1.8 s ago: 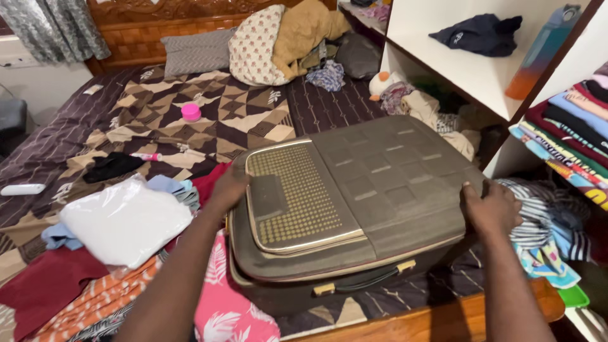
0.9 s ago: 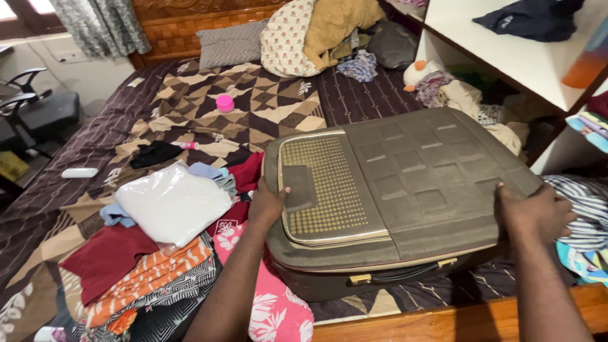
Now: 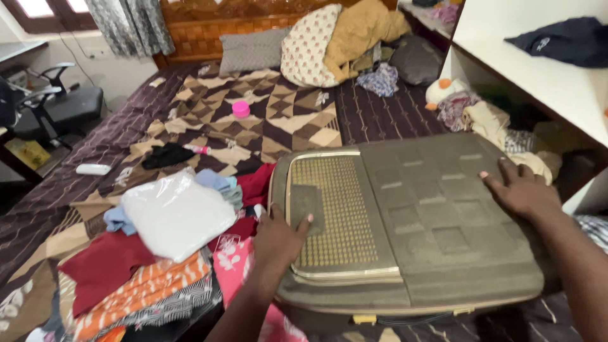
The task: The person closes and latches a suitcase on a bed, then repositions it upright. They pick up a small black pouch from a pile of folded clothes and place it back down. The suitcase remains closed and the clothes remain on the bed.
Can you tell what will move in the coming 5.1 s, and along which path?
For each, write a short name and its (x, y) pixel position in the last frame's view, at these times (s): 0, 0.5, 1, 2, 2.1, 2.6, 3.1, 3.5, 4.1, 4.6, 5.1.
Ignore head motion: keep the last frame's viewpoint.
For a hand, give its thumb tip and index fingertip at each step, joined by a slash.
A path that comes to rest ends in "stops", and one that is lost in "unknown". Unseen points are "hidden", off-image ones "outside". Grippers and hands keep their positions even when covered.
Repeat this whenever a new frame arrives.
olive-brown suitcase with gold trim: (409, 231) (403, 226) (403, 221) (399, 222) (400, 220) (401, 220) (404, 221) (408, 218) (410, 232) (410, 230) (405, 227)
left hand: (307, 218)/(271, 203) (314, 222)/(274, 204) (314, 223)/(277, 200) (317, 219)/(278, 199) (318, 219)/(279, 200) (318, 220)/(278, 200) (312, 222)/(277, 200) (310, 220)/(276, 197) (302, 222)/(274, 200) (357, 255)/(347, 229) (383, 282)/(360, 231)
right hand: (482, 176)/(503, 156) (455, 153)/(471, 130) (457, 140)/(451, 140) (480, 140)/(476, 138) (478, 140)/(474, 139) (479, 124)/(474, 128) (485, 129)/(485, 132) (491, 131)/(492, 134) (525, 137)/(525, 140) (512, 154)/(509, 140) (500, 136)/(507, 135)

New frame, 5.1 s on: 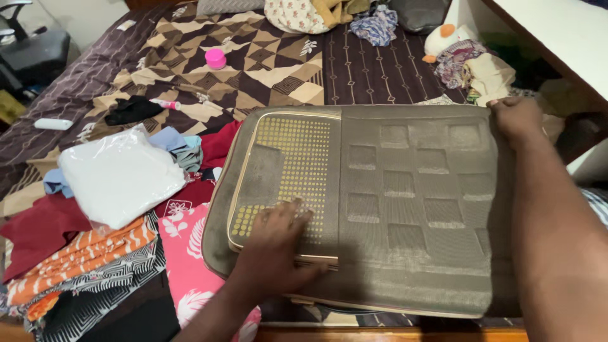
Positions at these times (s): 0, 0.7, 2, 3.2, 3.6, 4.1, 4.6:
olive-brown suitcase with gold trim: (369, 204) (371, 203) (374, 204) (387, 206) (385, 208) (380, 216) (381, 219)
left hand: (325, 269)/(307, 211) (313, 301)/(336, 239) (314, 304)/(335, 237) (303, 315)/(325, 248) (301, 316)/(321, 243) (300, 311)/(283, 265) (324, 292)/(310, 235)
right hand: (490, 104)/(498, 103) (489, 110)/(482, 112) (502, 110)/(509, 106) (549, 149)/(548, 152) outside outside (493, 322)/(500, 326)

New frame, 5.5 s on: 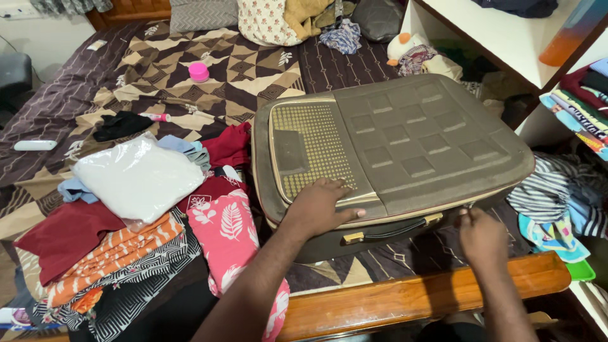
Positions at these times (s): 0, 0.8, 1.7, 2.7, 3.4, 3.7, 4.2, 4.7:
olive-brown suitcase with gold trim: (388, 161) (384, 163) (382, 169) (376, 169) (372, 169) (372, 169) (370, 166) (377, 165)
left hand: (358, 215)/(349, 190) (288, 205)/(286, 208) (282, 233)/(281, 241) (255, 226)/(258, 224) (248, 184)/(249, 185) (246, 177)/(249, 173) (249, 174)/(248, 170) (251, 174)/(252, 167)
right hand: (464, 210)/(467, 217) (355, 240)/(360, 249) (286, 243)/(293, 233) (304, 253)/(306, 229) (302, 253)/(307, 228) (310, 255)/(310, 228) (287, 236)/(291, 215) (257, 184)/(264, 176)

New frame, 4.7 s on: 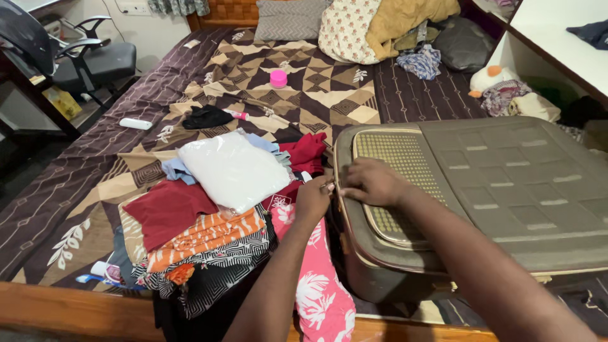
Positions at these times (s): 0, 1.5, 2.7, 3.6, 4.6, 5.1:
olive-brown suitcase with gold trim: (473, 201) (474, 209) (468, 209) (489, 220) (473, 213) (466, 210)
left hand: (332, 183)/(333, 177) (337, 146)/(339, 144) (346, 194)/(335, 178) (359, 194)/(352, 171) (356, 202)/(351, 179) (356, 197)/(354, 180)
right hand: (342, 195)/(348, 189) (343, 199)/(362, 201) outside (382, 208)/(406, 177) (366, 142)/(379, 123) (372, 133)/(377, 135)

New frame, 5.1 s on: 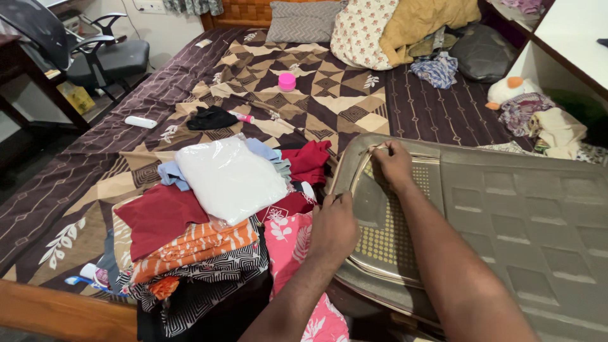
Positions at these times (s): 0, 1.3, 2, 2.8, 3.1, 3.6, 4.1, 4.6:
olive-brown suitcase with gold trim: (470, 237) (465, 235) (463, 230) (475, 240) (500, 247) (500, 258) (511, 264) (515, 263)
left hand: (350, 218)/(348, 200) (360, 222)/(353, 208) (362, 225)/(354, 196) (358, 218)/(350, 201) (343, 208)/(345, 198) (337, 209)/(344, 196) stops
right hand: (372, 147)/(378, 149) (361, 157)/(366, 148) (365, 137)/(371, 136) (486, 148)/(492, 149) (442, 195)/(448, 175) (394, 276)/(394, 234) (358, 272)/(376, 260) (361, 248)/(372, 241)

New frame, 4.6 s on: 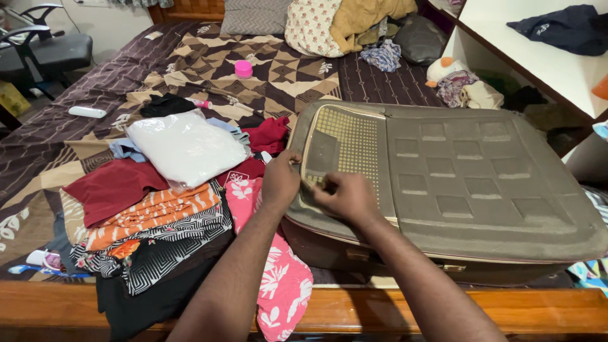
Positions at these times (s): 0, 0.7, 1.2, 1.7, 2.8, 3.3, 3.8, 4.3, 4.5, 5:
olive-brown suitcase with gold trim: (437, 188) (428, 185) (424, 182) (414, 178) (411, 177) (414, 178) (414, 174) (414, 177) (412, 173) (416, 176)
left hand: (291, 166)/(297, 156) (287, 168)/(294, 157) (302, 177)/(294, 156) (301, 169)/(295, 160) (294, 173)/(289, 158) (288, 171)/(285, 158) (303, 168)/(285, 159) (300, 165)/(286, 164) (302, 166)/(284, 160) (307, 170)/(284, 163)
right hand: (315, 191)/(325, 186) (329, 175)/(325, 172) (353, 137)/(357, 131) (386, 118)/(387, 117) (311, 114)/(311, 115) (308, 122)/(307, 121) (312, 113)/(313, 113) (312, 112)/(316, 110) (310, 117)/(321, 109) (311, 121)/(313, 115)

